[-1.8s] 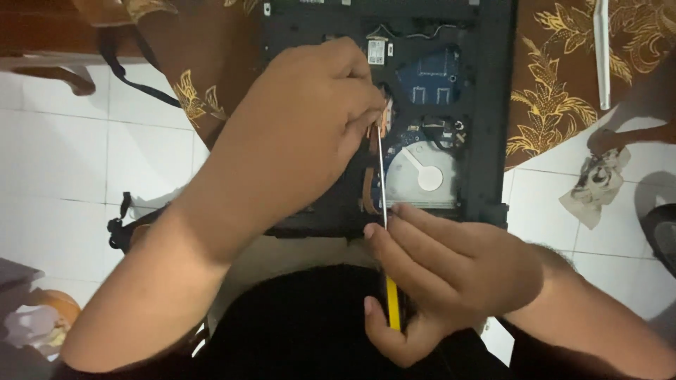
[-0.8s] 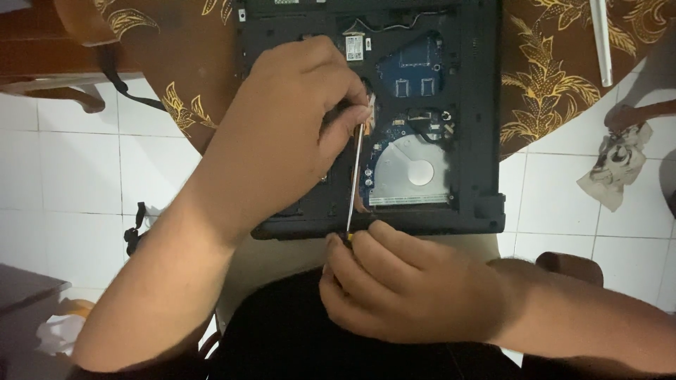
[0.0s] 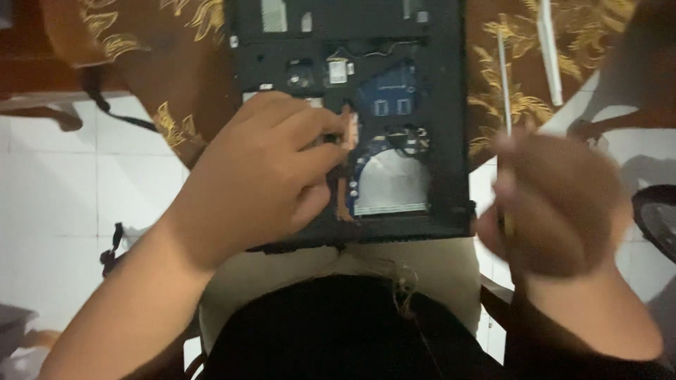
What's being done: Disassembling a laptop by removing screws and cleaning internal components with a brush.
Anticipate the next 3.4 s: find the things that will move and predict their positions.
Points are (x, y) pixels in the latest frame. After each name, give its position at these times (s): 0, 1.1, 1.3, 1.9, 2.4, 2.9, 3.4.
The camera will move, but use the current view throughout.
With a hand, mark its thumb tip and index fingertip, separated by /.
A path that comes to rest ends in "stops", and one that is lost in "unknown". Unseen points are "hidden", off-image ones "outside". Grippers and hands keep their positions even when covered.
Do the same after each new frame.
yellow and black screwdriver: (509, 142) (509, 166) (511, 177) (513, 179) (502, 194) (482, 184) (489, 175)
left hand: (314, 160)/(343, 151) (359, 163)/(332, 164) (350, 153)/(327, 162) (320, 129)/(322, 147) (352, 175)/(341, 154) (358, 159)/(346, 156) (357, 171)/(345, 153)
right hand: (491, 188)/(500, 200) (550, 166)/(541, 150) (554, 160)/(549, 158) (501, 157)/(503, 184) (490, 177)/(509, 205) (482, 185)/(470, 169) (506, 164)/(481, 160)

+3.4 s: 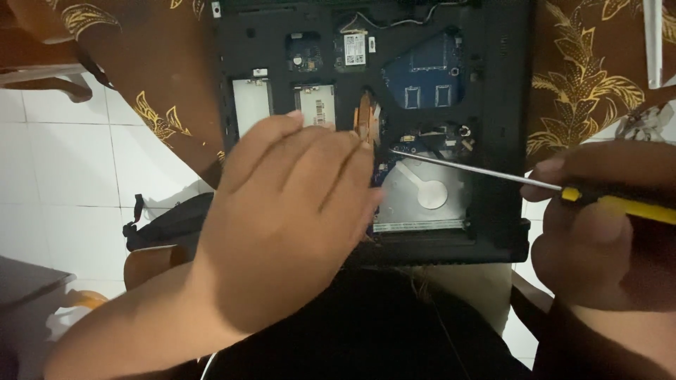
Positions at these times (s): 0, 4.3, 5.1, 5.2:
yellow and black screwdriver: (560, 190) hidden hidden (523, 112)
left hand: (379, 179)/(365, 157) (351, 158)/(350, 159) (365, 165)/(351, 161) (366, 168)/(353, 159)

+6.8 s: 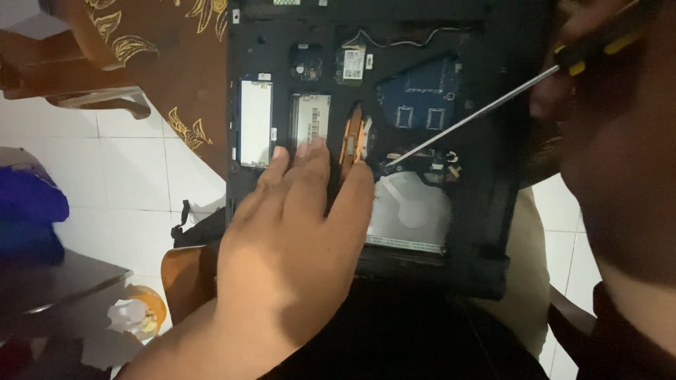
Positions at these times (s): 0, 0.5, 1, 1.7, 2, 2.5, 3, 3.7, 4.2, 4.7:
yellow and black screwdriver: (555, 70) (607, 58) outside (589, 70) (583, 71) (642, 62) outside outside outside outside
left hand: (343, 203)/(355, 178) (346, 192)/(358, 175) (391, 191)/(384, 189) (397, 220)/(381, 136) (402, 201)/(366, 118) (396, 207)/(365, 118) (365, 184)/(378, 107) (435, 313)/(425, 152) (481, 308)/(468, 152) (451, 259)/(449, 233)
right hand: (547, 82)/(580, 38) (626, 70)/(646, 18) outside (653, 87)/(659, 30) (661, 99)/outside outside outside unknown

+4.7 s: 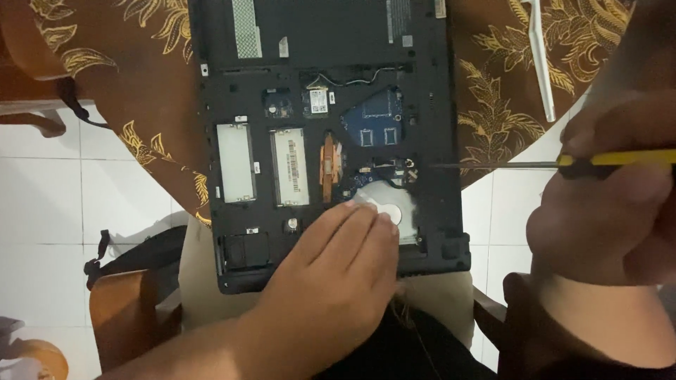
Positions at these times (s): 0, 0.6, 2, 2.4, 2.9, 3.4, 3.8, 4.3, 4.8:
yellow and black screwdriver: (562, 164) (534, 160) (593, 249) outside (494, 268) (484, 268) (477, 295) hidden hidden
black laptop: (333, 121) (333, 121) (333, 121) (333, 121) (325, 123) (321, 132) (324, 138) (336, 149) (336, 162)
left hand: (400, 248)/(397, 227) (390, 253)/(393, 228) (367, 252)/(386, 243) (373, 258)/(387, 245) (362, 260)/(376, 252) (401, 295)/(386, 262) (404, 283)/(383, 255) (361, 290)/(363, 249) (356, 279)/(336, 256)
right hand: (645, 155)/(585, 144) (604, 150)/(546, 156) (595, 253)/(613, 222) outside (442, 294)/(459, 239) (437, 285)/(457, 246) (455, 286)/(451, 265) (553, 115)/(578, 98) (561, 111)/(585, 92)

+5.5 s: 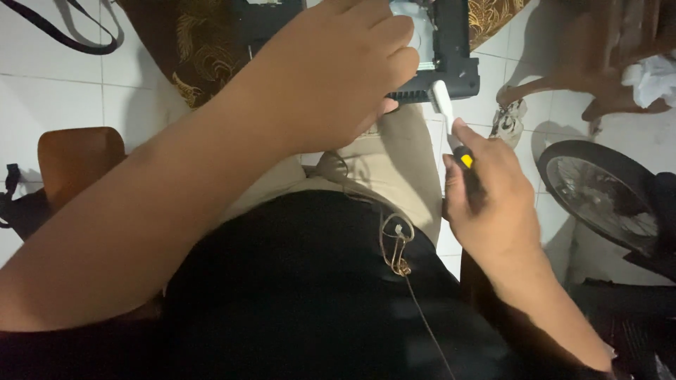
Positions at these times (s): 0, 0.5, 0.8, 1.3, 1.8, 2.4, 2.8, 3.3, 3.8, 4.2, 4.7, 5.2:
yellow and black screwdriver: (467, 165) (464, 179) (455, 183) (474, 166) (465, 166) (467, 165) (491, 161) (457, 179) (436, 173) (394, 193) (444, 170) (438, 167)
white toothbrush: (449, 118) (442, 130) (427, 144) (452, 119) (459, 111) (466, 111) (484, 102) (431, 140) (418, 126) (372, 149) (433, 125) (425, 123)
black laptop: (359, 21) (354, 18) (358, 12) (356, 10) (357, 7) (358, 9) (361, 9) (356, 2) (354, 8) (352, 5) (350, 8) (350, 1)
left hand: (385, 107)/(380, 79) (388, 106)/(385, 76) (390, 99)/(379, 80) (388, 99)/(380, 77) (390, 97)/(379, 75) (388, 102)/(382, 78) (392, 94)/(386, 74) (393, 98)/(387, 71) (281, 111)/(294, 86) (275, 93)/(289, 81) (261, 88)/(250, 80) (260, 86)/(264, 122)
right hand: (452, 164)/(458, 125) (454, 182)/(447, 145) (458, 190)/(437, 146) (477, 173)/(461, 127) (480, 167)/(467, 124) (478, 163)/(473, 132) (488, 159)/(494, 113) (458, 185)/(444, 140) (439, 177)/(427, 157) (405, 193)/(380, 157) (440, 174)/(431, 141) (423, 162)/(423, 138)

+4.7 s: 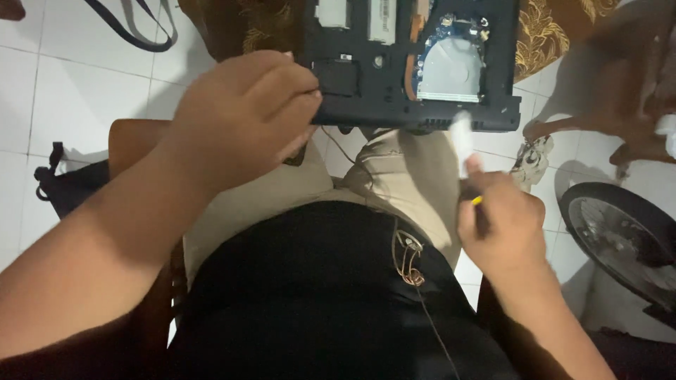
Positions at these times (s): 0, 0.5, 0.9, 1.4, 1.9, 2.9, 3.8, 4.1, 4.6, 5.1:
yellow and black screwdriver: (475, 199) (472, 196) (411, 205) (478, 107) (486, 66) (492, 86) (481, 73) (473, 61) (431, 5) outside
white toothbrush: (466, 154) (458, 152) (382, 164) (430, 68) (421, 58) (426, 75) (424, 48) (407, 52) outside outside
black laptop: (410, 42) (409, 37) (414, 30) (415, 21) (400, 11) (397, 11) (399, 6) outside outside outside
left hand: (322, 106)/(316, 99) (322, 104)/(318, 136) (331, 108)/(328, 135) (337, 107)/(335, 121) (335, 108)/(330, 128) (330, 108)/(328, 126) (328, 106)/(329, 122) (329, 106)/(338, 117) (330, 108)/(318, 127) (330, 111)/(326, 129)
right hand: (471, 202)/(466, 170) (457, 189)/(460, 166) (424, 206)/(397, 184) (489, 119)/(444, 73) (488, 58)/(436, 59) (496, 76)/(442, 75) (481, 72)/(438, 58) (473, 50)/(420, 50) (461, 12)/outside outside

